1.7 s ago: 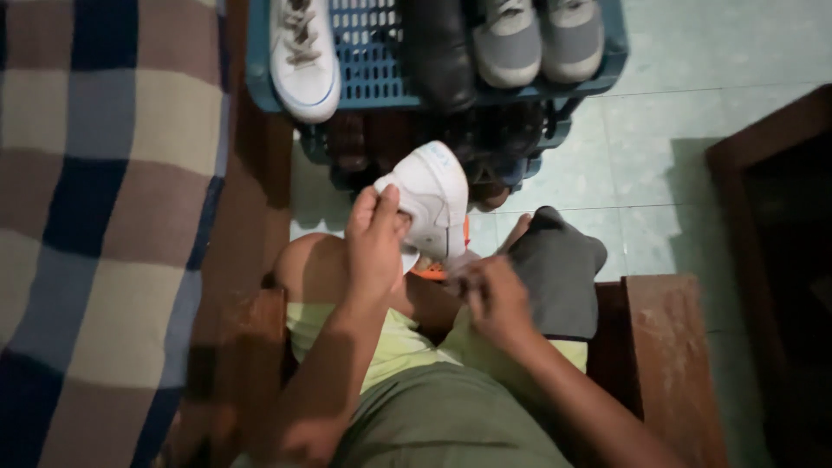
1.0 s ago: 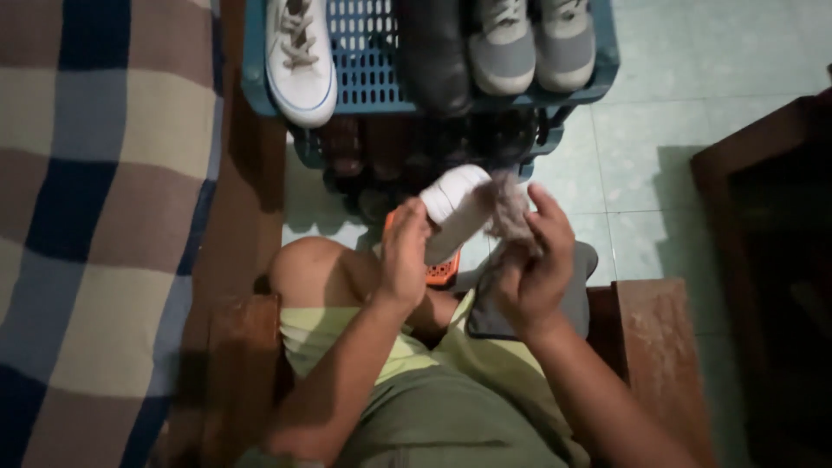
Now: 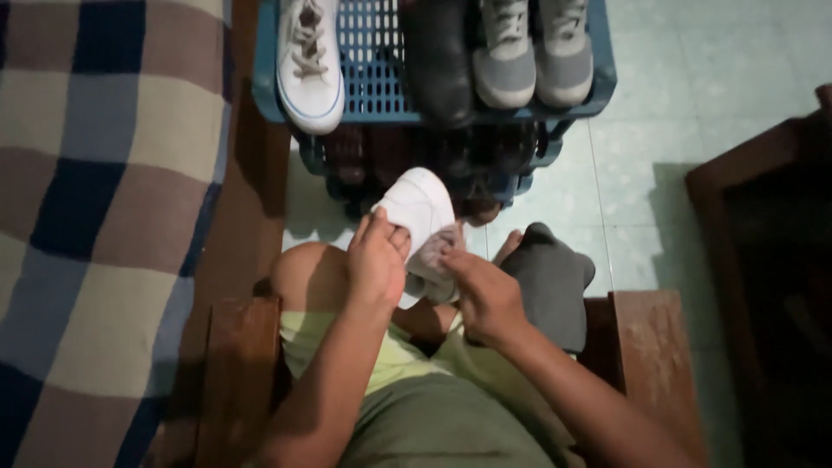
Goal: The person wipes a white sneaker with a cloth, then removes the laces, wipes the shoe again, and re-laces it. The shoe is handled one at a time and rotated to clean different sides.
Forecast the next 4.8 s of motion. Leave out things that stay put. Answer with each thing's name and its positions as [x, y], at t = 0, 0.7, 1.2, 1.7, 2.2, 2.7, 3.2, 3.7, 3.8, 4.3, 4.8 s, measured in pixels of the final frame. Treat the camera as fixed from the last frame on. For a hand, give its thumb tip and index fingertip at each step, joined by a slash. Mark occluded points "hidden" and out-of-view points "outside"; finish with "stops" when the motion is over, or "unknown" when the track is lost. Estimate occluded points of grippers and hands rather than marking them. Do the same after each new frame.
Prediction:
white sneaker with blue stripe: [420, 226] [424, 195] [431, 209] [423, 210] [438, 194] [412, 200] [432, 213] [456, 232] [456, 238] [438, 236] [437, 200]
small brownish-gray rag: [439, 255] [493, 211] [495, 179] [475, 206] [457, 211] [505, 291] [533, 273] [568, 263] [572, 264] [567, 210] [584, 196]
off-white shoelace: hidden [430, 263] hidden hidden hidden [445, 255] [475, 256] [496, 252] [498, 256] [481, 249] [454, 204]
left hand: [385, 207]/[389, 207] [422, 210]/[405, 183] [457, 241]/[447, 259] [456, 259]/[455, 256] [433, 204]/[430, 183] [344, 181]/[338, 169] [408, 221]/[395, 193] [442, 275]/[446, 263] [435, 300]/[445, 281] [432, 246]/[447, 260] [388, 209]/[410, 209]
right hand: [469, 272]/[446, 255] [513, 225]/[536, 194] [502, 206]/[495, 186] [469, 221]/[463, 235] [480, 245]/[462, 219] [519, 268]/[523, 249] [512, 250]/[527, 239] [524, 246]/[539, 243] [529, 246]/[541, 246] [548, 209]/[561, 190] [572, 215]/[583, 196]

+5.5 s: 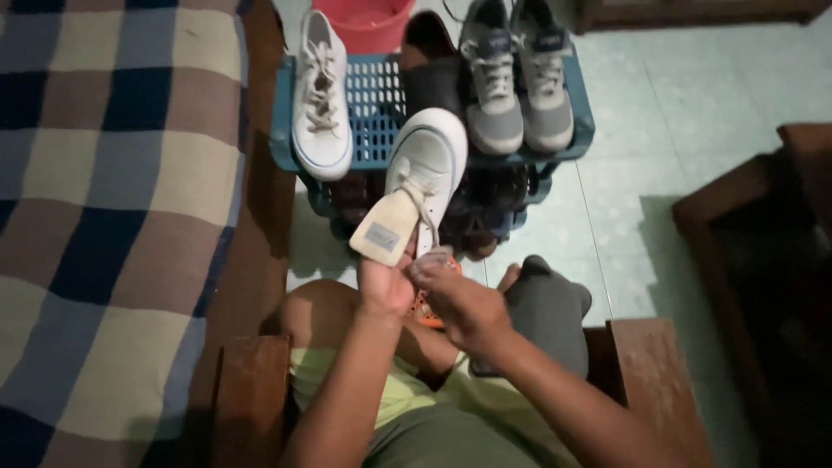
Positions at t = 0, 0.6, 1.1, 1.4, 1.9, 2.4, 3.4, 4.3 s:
white sneaker with blue stripe: [416, 189] [393, 186] [406, 217] [376, 215] [377, 221] [438, 232] [524, 283] [535, 292]
small brownish-gray rag: [433, 266] [532, 274] [647, 392] [656, 401] [651, 385] [676, 400] stops
off-white shoelace: [419, 199] [399, 204] [413, 225] [382, 230] [381, 230] [443, 237] [546, 262] [550, 259]
left hand: [382, 219]/[395, 208] [350, 222]/[365, 206] [365, 249]/[382, 231] [341, 257]/[352, 236] [347, 257]/[363, 236] [378, 263]/[400, 243] [507, 317]/[516, 278] [512, 314]/[531, 267]
right hand: [447, 278]/[426, 272] [554, 277]/[549, 248] [661, 356]/[661, 381] [665, 364]/[672, 369] [649, 336]/[654, 323] [398, 337]/[435, 255] [519, 325]/[528, 321] [561, 321]/[547, 295]

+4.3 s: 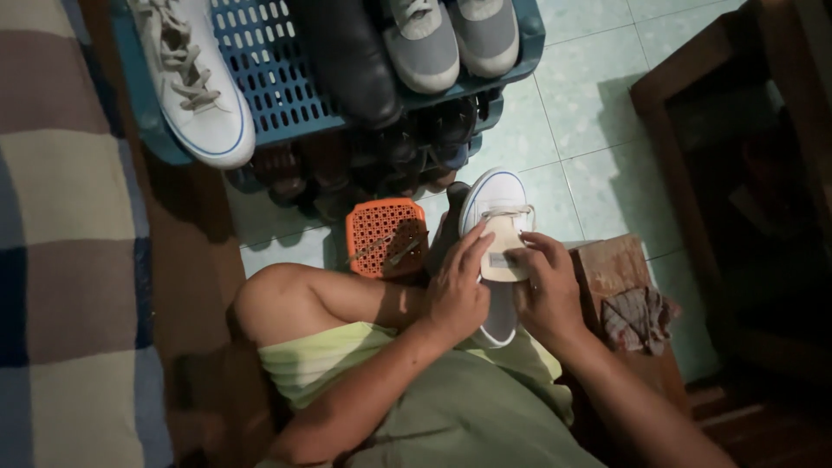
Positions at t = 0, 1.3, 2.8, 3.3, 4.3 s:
off-white shoelace: [510, 212] [515, 215] [511, 265] [522, 226] [521, 214]
left hand: [477, 280]/[490, 229] [494, 270]/[492, 242] [496, 272]/[503, 245] [484, 268]/[488, 257] [485, 267]/[490, 241]
right hand: [528, 274]/[511, 253] [541, 230]/[536, 203] [542, 336]/[532, 322] [496, 310]/[517, 253] [528, 297]/[528, 252]

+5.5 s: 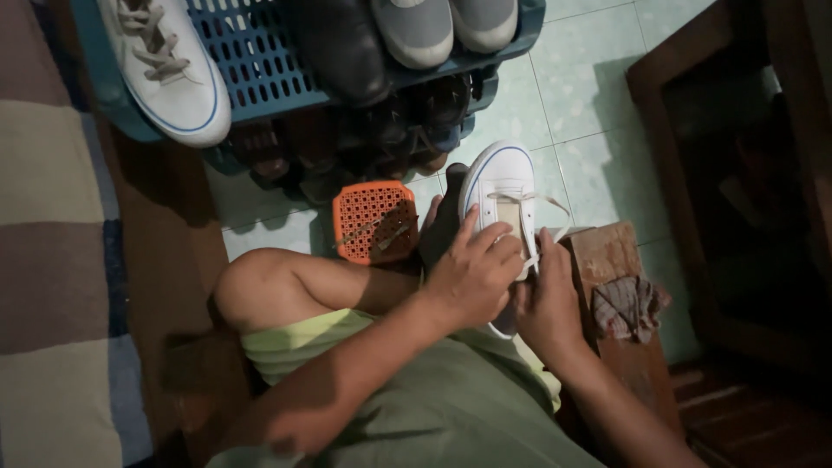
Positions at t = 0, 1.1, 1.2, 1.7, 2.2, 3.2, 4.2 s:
white sneaker with blue stripe: [503, 231] [495, 245] [499, 250] [493, 254] [492, 257] [492, 257] [507, 249]
off-white shoelace: [523, 214] [546, 230] [549, 231] [559, 214] [537, 223] [592, 233] [549, 216]
left hand: [504, 279]/[509, 267] [484, 250]/[491, 226] [493, 238]/[507, 209] [511, 216]/[527, 216] [536, 220]/[534, 225] [496, 164]/[494, 185] [503, 238]/[502, 233]
right hand: [521, 284]/[544, 230] [608, 272]/[604, 257] [615, 262]/[605, 248] [629, 218]/[616, 209] [533, 257]/[540, 215] [716, 318]/[695, 329] [560, 221]/[567, 213]

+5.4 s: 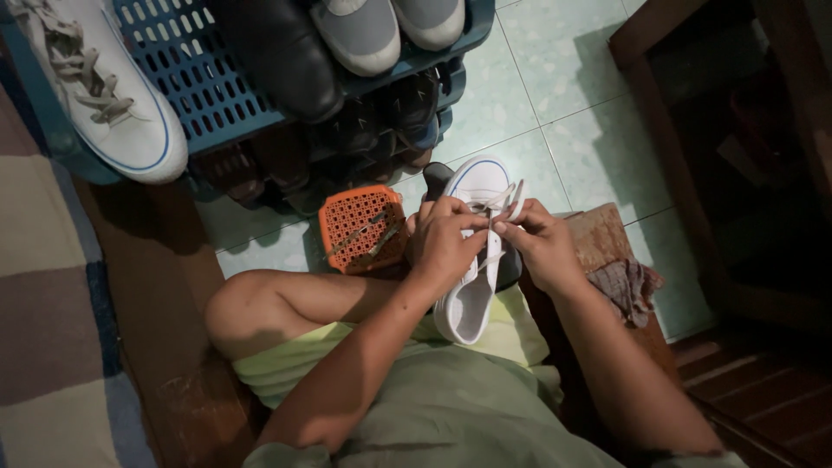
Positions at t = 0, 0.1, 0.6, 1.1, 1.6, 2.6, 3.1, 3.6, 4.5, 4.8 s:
off-white shoelace: [507, 209] [508, 209] [510, 210] [504, 218] [495, 219] hidden hidden [439, 324] [490, 326] [485, 298]
left hand: [487, 233]/[486, 226] [487, 233]/[487, 226] [490, 232]/[490, 225] [488, 236]/[485, 234] [476, 266]/[470, 269] unknown
right hand: [497, 225]/[497, 219] [496, 224]/[497, 218] [494, 226]/[496, 220] [496, 288]/[519, 222] [506, 284]/[510, 225] [500, 271]/[512, 213] [487, 275]/[498, 213] [497, 272]/[506, 213] [486, 266]/[477, 254] [491, 271]/[474, 261]

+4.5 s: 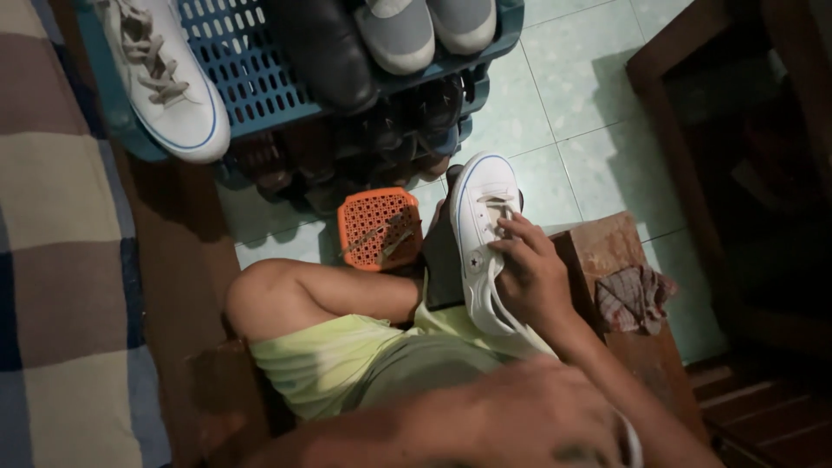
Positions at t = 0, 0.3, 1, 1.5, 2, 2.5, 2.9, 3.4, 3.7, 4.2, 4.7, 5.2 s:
white sneaker with blue stripe: [486, 241] [487, 242] [489, 237] [494, 236] [491, 245] [494, 243] [495, 245] [506, 252] [518, 249] [521, 244] [498, 242] [496, 245]
off-white shoelace: [504, 309] [498, 290] [533, 264] [502, 273] [493, 265] [504, 262] [513, 263] [515, 269] [530, 250] [533, 235] [507, 240] [511, 243]
left hand: [605, 463]/[615, 464] [471, 271]/[471, 241] [494, 266]/[497, 256] [501, 280]/[509, 259] [486, 244]/[495, 236] [497, 256]/[502, 237] [481, 270]/[478, 218] [484, 286]/[492, 254] [500, 257]/[502, 253] [518, 251]/[510, 249] [489, 261]/[493, 241] [495, 269]/[488, 264]
right hand: [501, 259]/[493, 246] [506, 263]/[490, 252] [549, 245]/[523, 239] [485, 305]/[486, 286] [509, 273]/[512, 270] [534, 259]/[534, 252] [555, 275]/[551, 264] [543, 287]/[538, 277] [556, 248]/[553, 231] [556, 231]/[555, 216] [509, 252]/[513, 241] [524, 256]/[524, 257]

